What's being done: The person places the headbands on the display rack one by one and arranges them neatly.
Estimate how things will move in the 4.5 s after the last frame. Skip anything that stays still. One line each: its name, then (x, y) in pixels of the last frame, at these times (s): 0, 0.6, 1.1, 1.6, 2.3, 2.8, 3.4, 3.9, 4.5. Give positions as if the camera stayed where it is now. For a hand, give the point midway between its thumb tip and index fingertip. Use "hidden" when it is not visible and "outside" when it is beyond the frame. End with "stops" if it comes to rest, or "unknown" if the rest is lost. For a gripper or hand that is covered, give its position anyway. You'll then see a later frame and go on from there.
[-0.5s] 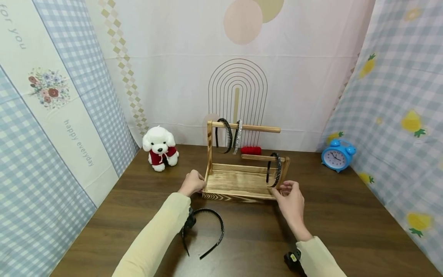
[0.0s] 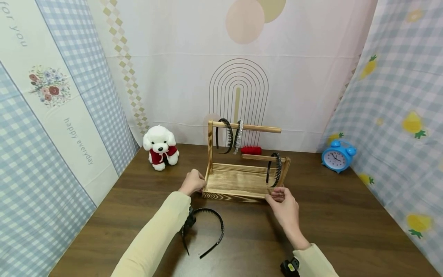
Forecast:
black headband with beaded trim: (204, 230) (204, 230) (204, 230) (202, 231) (202, 229) (202, 227) (201, 227) (203, 226) (208, 221)
right hand: (271, 192) (252, 204) (234, 217) (219, 226) (220, 224) (220, 222) (217, 220) (219, 217) (225, 214)

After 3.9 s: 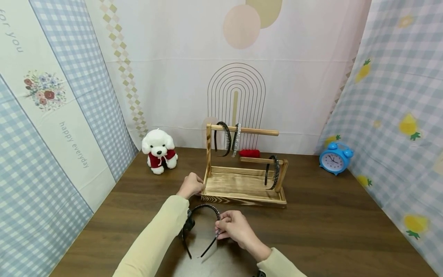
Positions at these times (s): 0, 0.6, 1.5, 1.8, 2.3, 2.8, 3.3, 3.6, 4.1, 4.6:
black headband with beaded trim: (201, 229) (207, 224) (218, 205) (222, 198) (230, 188) (237, 181) (239, 178) (240, 176) (242, 173) (244, 172)
right hand: (218, 220) (223, 217) (234, 203) (238, 199) (244, 191) (248, 186) (249, 183) (249, 181) stops

